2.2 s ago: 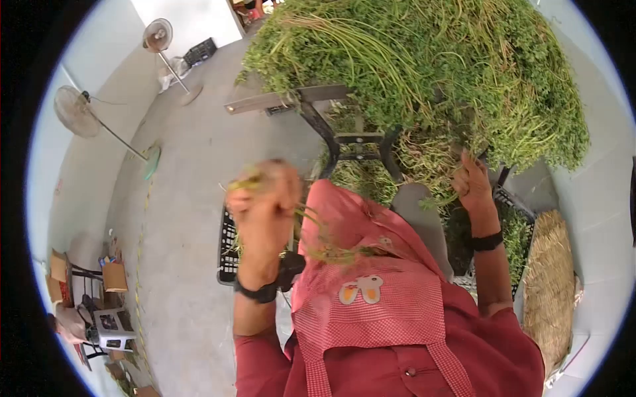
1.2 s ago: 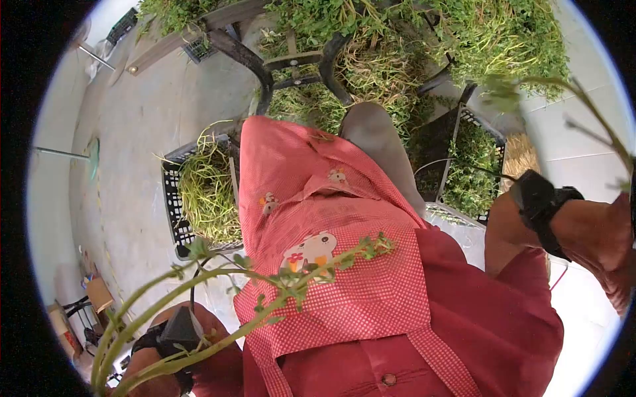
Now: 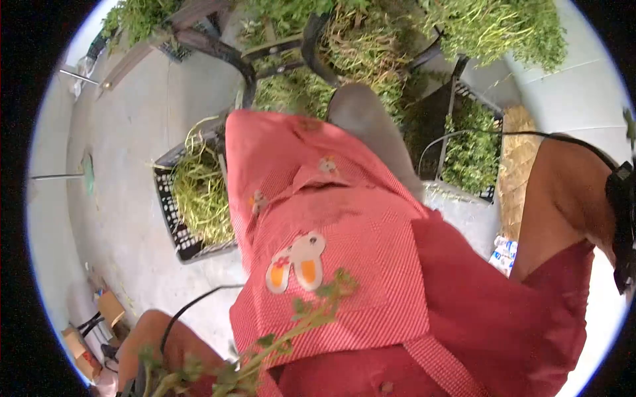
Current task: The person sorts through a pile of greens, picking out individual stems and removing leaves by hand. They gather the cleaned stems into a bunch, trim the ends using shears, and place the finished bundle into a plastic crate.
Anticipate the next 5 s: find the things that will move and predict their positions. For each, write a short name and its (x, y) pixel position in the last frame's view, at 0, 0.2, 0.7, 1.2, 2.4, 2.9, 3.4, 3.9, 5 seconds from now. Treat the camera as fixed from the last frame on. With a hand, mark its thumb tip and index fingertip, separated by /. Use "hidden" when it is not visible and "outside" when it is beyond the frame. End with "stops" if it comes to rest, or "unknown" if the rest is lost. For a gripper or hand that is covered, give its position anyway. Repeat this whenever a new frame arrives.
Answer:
branched green stem bunch: (248, 362) (248, 350) (245, 348) (271, 191) (312, 164) (307, 159) (273, 153) (274, 162) (273, 148)
thin leafy sprigs: hidden hidden hidden (380, 65) (314, 88) (309, 92) (275, 130) (272, 115) (254, 103)

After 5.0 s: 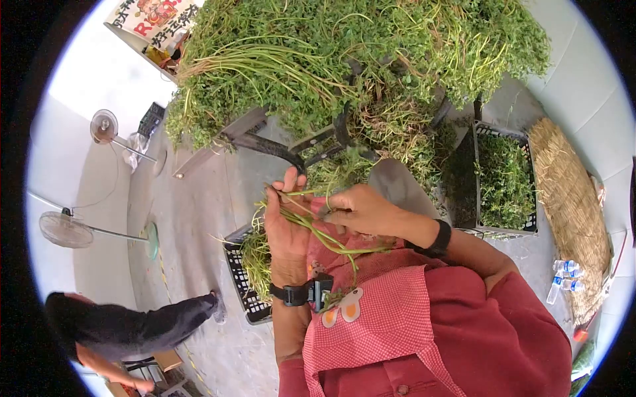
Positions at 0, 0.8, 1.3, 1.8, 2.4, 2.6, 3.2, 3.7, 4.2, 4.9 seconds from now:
branched green stem bunch: (318, 228) (326, 228) (312, 234) (318, 240) (328, 251) (322, 248) (317, 236) (314, 236) (327, 237) (307, 228)
left hand: (267, 188)/(281, 185) (281, 190)/(296, 189) (251, 199)/(258, 203) (254, 195)/(257, 196) (247, 199)/(249, 218) (241, 197)/(247, 213) (231, 194)/(240, 202) (227, 199)/(240, 206) (249, 197)/(261, 203) (213, 207)/(231, 216)
right hand: (328, 218)/(338, 220) (330, 218)/(332, 211) (468, 142)/(469, 137) (398, 152)/(394, 144) (346, 226)/(338, 224) (351, 236)/(350, 238) (377, 160)/(376, 166) (348, 223)/(345, 223) (342, 195)/(351, 195) (344, 224)/(339, 233)

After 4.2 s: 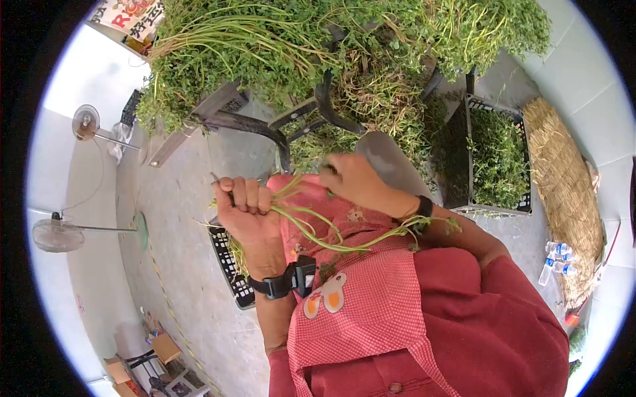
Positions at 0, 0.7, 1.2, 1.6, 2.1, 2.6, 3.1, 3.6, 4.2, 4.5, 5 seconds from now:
branched green stem bunch: (306, 221) (283, 213) (294, 208) (292, 210) (288, 212) (285, 211) (280, 213) (281, 214) (272, 217) stops
handful of plucked leaves: hidden hidden (335, 189) (368, 183) (357, 205) (352, 222) (366, 224) (369, 212) (382, 207) (375, 207) (369, 227)
left hand: (218, 182)/(229, 189) (183, 197)/(201, 205) (207, 188)/(223, 204) (194, 198)/(210, 204) (195, 199)/(207, 208) (196, 202)/(208, 209) (189, 207)/(201, 217) (189, 207)/(200, 216) (176, 221)/(186, 227) (177, 219)/(189, 223) (180, 218)/(192, 223)
right hand: (322, 174)/(332, 173) (324, 208)/(319, 217) (322, 172)/(333, 174) (354, 176)/(353, 176) (327, 196)/(329, 199) (332, 224)/(314, 231) (343, 224)/(333, 229) (334, 206)/(339, 220) (360, 202)/(363, 209) (346, 205)/(341, 209) (335, 227)/(334, 239)

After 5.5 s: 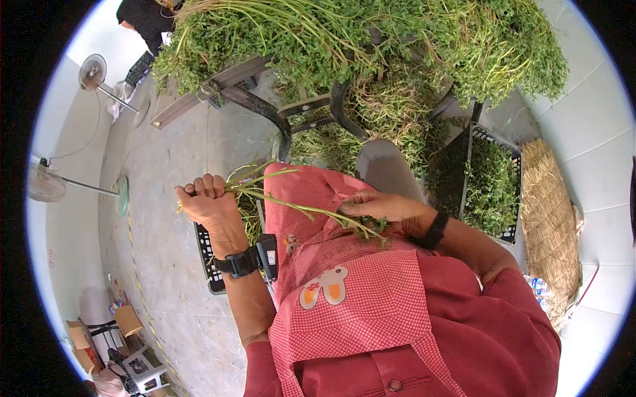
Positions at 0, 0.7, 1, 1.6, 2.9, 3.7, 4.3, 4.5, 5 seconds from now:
branched green stem bunch: (281, 200) (277, 203) (280, 200) (279, 202) (261, 203) (256, 203) (256, 204) (256, 205) (205, 220)
handful of plucked leaves: (376, 224) (376, 230) (377, 232) (379, 227) (374, 235) (362, 214) (371, 236) (372, 235) (381, 207)
left hand: (178, 183)/(191, 190) (186, 183)/(197, 193) (187, 182)/(197, 192) (176, 184)/(187, 196) (164, 202)/(178, 208) (144, 204)/(160, 211) (156, 199)/(167, 209) (156, 201)/(167, 210) (127, 226)/(138, 239)
right hand: (343, 210)/(342, 226) (340, 228)/(349, 218) (347, 209)/(350, 212) (348, 217)/(337, 227) (342, 237)/(338, 241) (346, 201)/(334, 204) (337, 231)/(333, 238) (340, 229)/(339, 235) (358, 192)/(358, 202)

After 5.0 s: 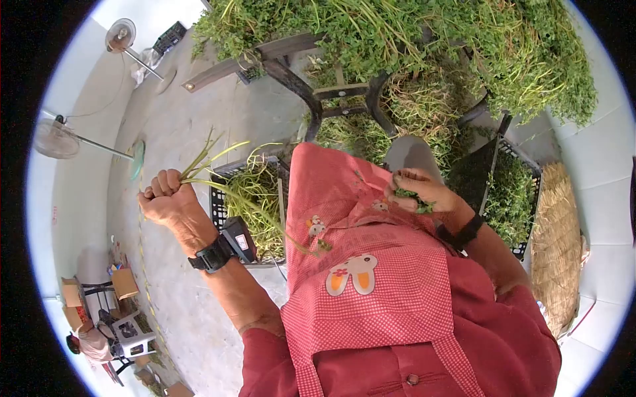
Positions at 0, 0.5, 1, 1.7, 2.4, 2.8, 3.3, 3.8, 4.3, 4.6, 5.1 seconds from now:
branched green stem bunch: (231, 189) (240, 182) (252, 165) (252, 169) (278, 172) (278, 176) (177, 214) (190, 226) (198, 227) (223, 226) hidden
handful of plucked leaves: (413, 200) (390, 193) (367, 186) (399, 172) hidden hidden (410, 188) (415, 189) (416, 187) (420, 187) (527, 181)
left hand: (145, 184)/(154, 199) (154, 174)/(162, 190) (161, 178)/(172, 193) (172, 170)/(188, 183) (206, 158)/(223, 174) (206, 158)/(223, 174) (126, 191)/(142, 205) (156, 196)/(171, 204) (168, 200)/(184, 204) (190, 214)/(192, 205) (223, 208)/(224, 208)
right hand: (394, 182)/(392, 192) (324, 238)/(315, 236) (348, 166)/(351, 175) (382, 142)/(381, 154) (292, 196)/(303, 184) (309, 212)/(309, 199) (395, 166)/(394, 173) (401, 160)/(400, 171) (403, 163)/(401, 168) (410, 168)/(407, 174) (530, 166)/(534, 161)

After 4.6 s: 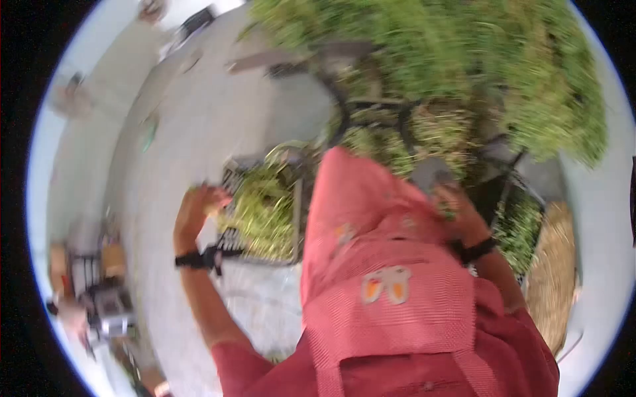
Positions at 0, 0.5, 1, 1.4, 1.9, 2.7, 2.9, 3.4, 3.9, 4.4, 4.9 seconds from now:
handful of plucked leaves: (446, 208) (535, 215) hidden hidden hidden hidden hidden hidden hidden hidden hidden
single green stem: hidden hidden hidden outside outside (405, 24) (377, 31) (308, 76) (247, 179) hidden hidden
bundle of long leafy stalks: (422, 30) (422, 30) (422, 30) (422, 30) (422, 30) (422, 30) (422, 30) (422, 30) outside outside (443, 7)
left hand: (210, 200)/(212, 191) (241, 199)/(242, 200) (288, 165)/(290, 158) (294, 177)/(299, 174) (319, 167)/(325, 168) (360, 108)/(364, 105) (357, 79)/(349, 66) (306, 76)/(313, 74) (249, 186)/(248, 186) (289, 186)/(293, 186) (299, 175)/(304, 177)
right hand: (440, 189)/(435, 194) (540, 201)/(544, 197) (514, 60)/(510, 58) outside outside (428, 13)/(416, 3) (385, 45)/(367, 26) (363, 75)/(352, 65) outside outside outside

